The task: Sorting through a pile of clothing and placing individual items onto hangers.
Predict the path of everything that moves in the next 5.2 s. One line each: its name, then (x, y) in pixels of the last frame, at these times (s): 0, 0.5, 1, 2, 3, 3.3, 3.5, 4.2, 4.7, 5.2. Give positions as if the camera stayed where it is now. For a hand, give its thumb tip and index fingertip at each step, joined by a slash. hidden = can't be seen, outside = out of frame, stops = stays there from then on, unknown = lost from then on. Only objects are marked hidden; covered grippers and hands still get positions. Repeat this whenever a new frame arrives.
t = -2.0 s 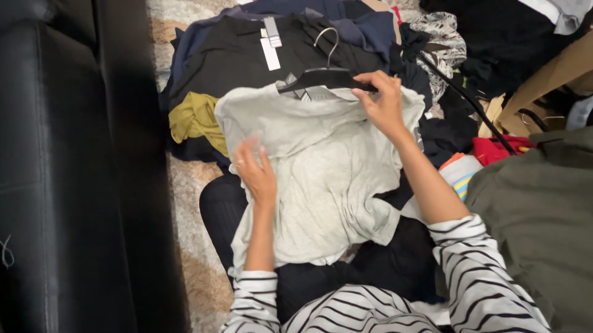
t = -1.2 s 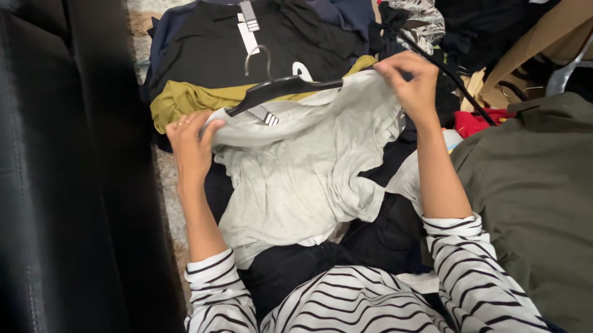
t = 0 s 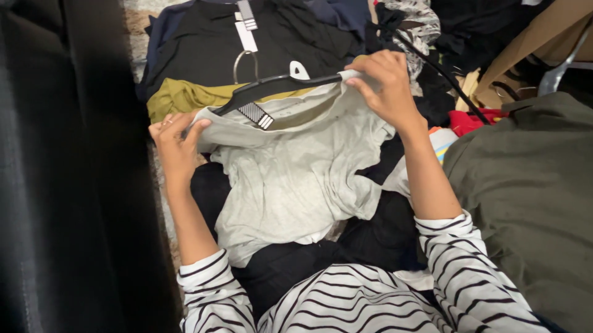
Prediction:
light grey A87 shirt: (292, 168) (296, 171) (297, 130) (297, 114) (423, 142) (505, 168) (564, 212) (550, 242) (553, 246) (584, 263)
black hanger with metal hook: (262, 88) (264, 83) (380, 25) (471, 61) outside outside outside outside outside outside
left hand: (208, 120)/(204, 120) (213, 109)/(202, 105) (249, 136)/(195, 110) (202, 160)/(185, 145) (340, 185)/(341, 160) (392, 166)/(409, 133) (473, 144)/(487, 120) (484, 131)/(492, 103) (558, 125)/(554, 132) (543, 184)/(568, 173)
right hand: (348, 78)/(351, 71) (347, 94)/(354, 83) (406, 61)/(409, 59) (475, 106)/(475, 107) outside outside outside outside outside outside

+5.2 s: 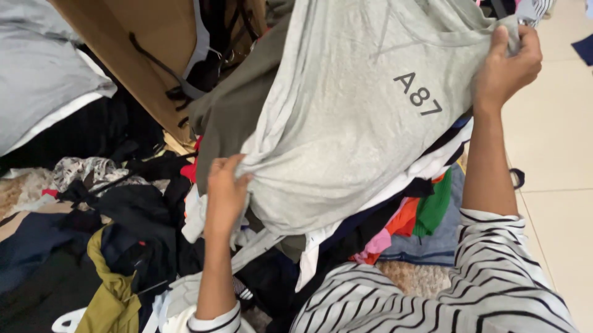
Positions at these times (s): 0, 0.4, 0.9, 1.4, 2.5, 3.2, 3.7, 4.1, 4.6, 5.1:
light grey A87 shirt: (352, 106) (327, 99) (326, 107) (320, 116) (267, 148) stops
black hanger with metal hook: (500, 9) (463, 14) hidden hidden hidden hidden hidden hidden hidden hidden
mustard yellow top: (109, 301) (109, 301) (109, 301) (109, 301) (109, 301) outside outside outside outside outside
left hand: (246, 173)/(242, 153) (229, 153)/(205, 127) (277, 196)/(276, 192) (273, 199)/(271, 183) (178, 306)/(182, 297) outside outside outside outside outside
right hand: (502, 30)/(511, 32) (470, 33)/(477, 24) (460, 58)/(490, 45) (431, 82)/(443, 55) (184, 250)/(180, 251) (127, 312)/(124, 314) (98, 313)/(86, 312) (97, 287)/(87, 285) (51, 278)/(37, 267) (108, 290)/(112, 270)

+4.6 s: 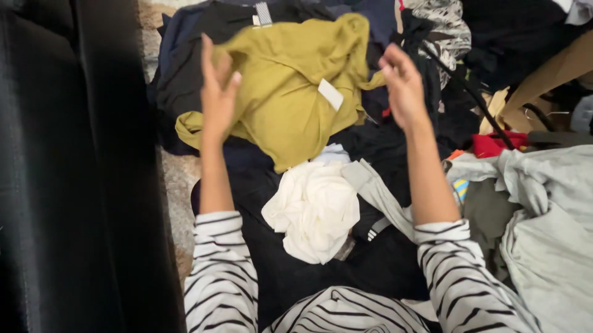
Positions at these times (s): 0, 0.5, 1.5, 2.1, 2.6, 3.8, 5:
mustard yellow top: (292, 88) (290, 89) (292, 125) (288, 138) (250, 11) (306, 145) (303, 153)
left hand: (237, 74)/(204, 43) (281, 145)/(277, 151) (240, 159)/(246, 158) (214, 127)/(207, 115) (157, 7)/outside (224, 214)/(227, 198) (201, 98)/(187, 94)
right hand: (384, 69)/(389, 51) (347, 104)/(363, 99) (353, 93)/(349, 90) (375, 71)/(375, 62) outside (413, 167)/(398, 170) (331, 77)/(342, 56)

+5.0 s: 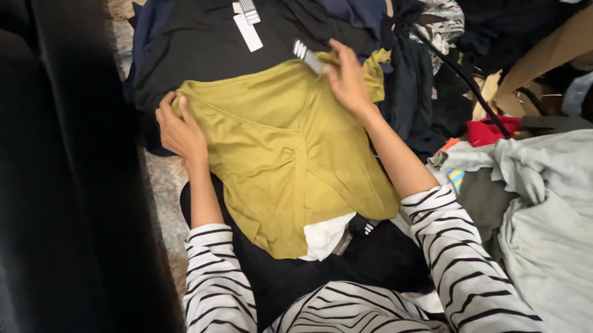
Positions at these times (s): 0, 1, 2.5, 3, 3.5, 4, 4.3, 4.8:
mustard yellow top: (296, 153) (306, 143) (298, 154) (295, 155) (304, 164) (308, 168) (307, 168) (306, 164)
black hanger with metal hook: (463, 79) (486, 67) (316, 68) (314, 73) (339, 73) (298, 112) (300, 118) (253, 104)
left hand: (182, 98)/(167, 94) (289, 131)/(303, 124) (199, 95)/(196, 96) (201, 98)/(197, 98) (216, 109)/(206, 103) (270, 124)/(262, 117) (279, 122)/(272, 115) (224, 115)/(225, 125)
right hand: (322, 69)/(333, 46) (484, 87)/(493, 89) (341, 84)/(347, 80) (340, 83)/(344, 76) (360, 78)/(363, 73) (320, 110)/(324, 105) (315, 118)/(317, 113) (306, 122)/(296, 110)

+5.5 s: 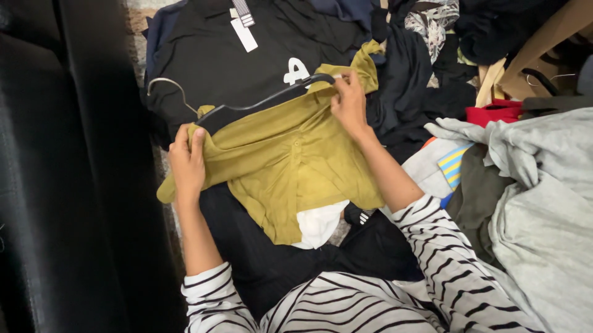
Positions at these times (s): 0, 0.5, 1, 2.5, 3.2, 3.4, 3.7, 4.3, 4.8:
mustard yellow top: (295, 153) (295, 151) (298, 156) (298, 160) (297, 168) (295, 166) (297, 161) stops
black hanger with metal hook: (215, 117) (224, 120) (240, 122) (224, 133) (267, 120) (272, 109) (293, 86) (260, 91) (273, 83)
left hand: (198, 129)/(201, 133) (213, 132)/(207, 133) (233, 135)/(231, 131) (213, 139)/(209, 134) (248, 125)/(246, 118) (238, 121)/(238, 117) (230, 124)/(213, 110) (221, 126)/(215, 123) (212, 125)/(206, 119)
right hand: (336, 96)/(331, 83) (343, 92)/(335, 71) (341, 90)/(341, 48) (335, 93)/(333, 99) (301, 127)/(298, 114) (311, 112)/(313, 104) (331, 94)/(333, 86) (353, 88)/(352, 72) (357, 78)/(362, 70)

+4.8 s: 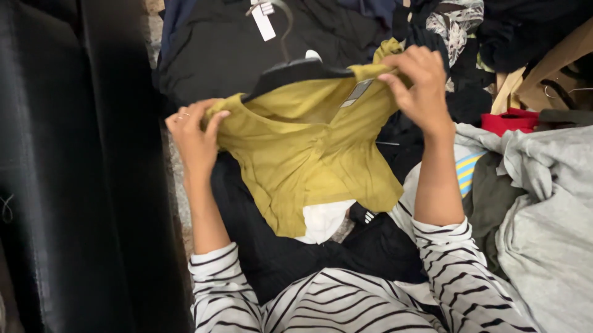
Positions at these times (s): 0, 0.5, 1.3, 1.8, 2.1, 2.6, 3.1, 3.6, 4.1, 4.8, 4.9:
mustard yellow top: (310, 148) (312, 146) (312, 136) (309, 149) (311, 150) (311, 146) (336, 92) (321, 91) (333, 87) (339, 81) (343, 82)
black hanger with metal hook: (292, 71) (305, 60) (237, 42) (295, 68) (302, 71) (306, 54) (424, 7) (436, 19) (435, 13) (442, 18) (442, 19)
left hand: (226, 110)/(222, 103) (230, 96)/(221, 90) (178, 96)/(176, 100) (218, 101)/(215, 102) (224, 101)/(221, 101) (223, 97)/(196, 74) (295, 156)/(283, 152) (202, 130)/(204, 126) (287, 129)/(278, 129) (289, 131)/(279, 126) (319, 138)/(309, 131)
right hand: (378, 73)/(383, 65) (388, 66)/(397, 60) (431, 57)/(440, 54) (374, 78)/(376, 67) (374, 90)/(377, 73) (387, 75)/(393, 69) (440, 47)/(447, 43) (440, 46)/(447, 42) (444, 48)/(452, 43) (450, 47)/(458, 42) (450, 48)/(458, 43)

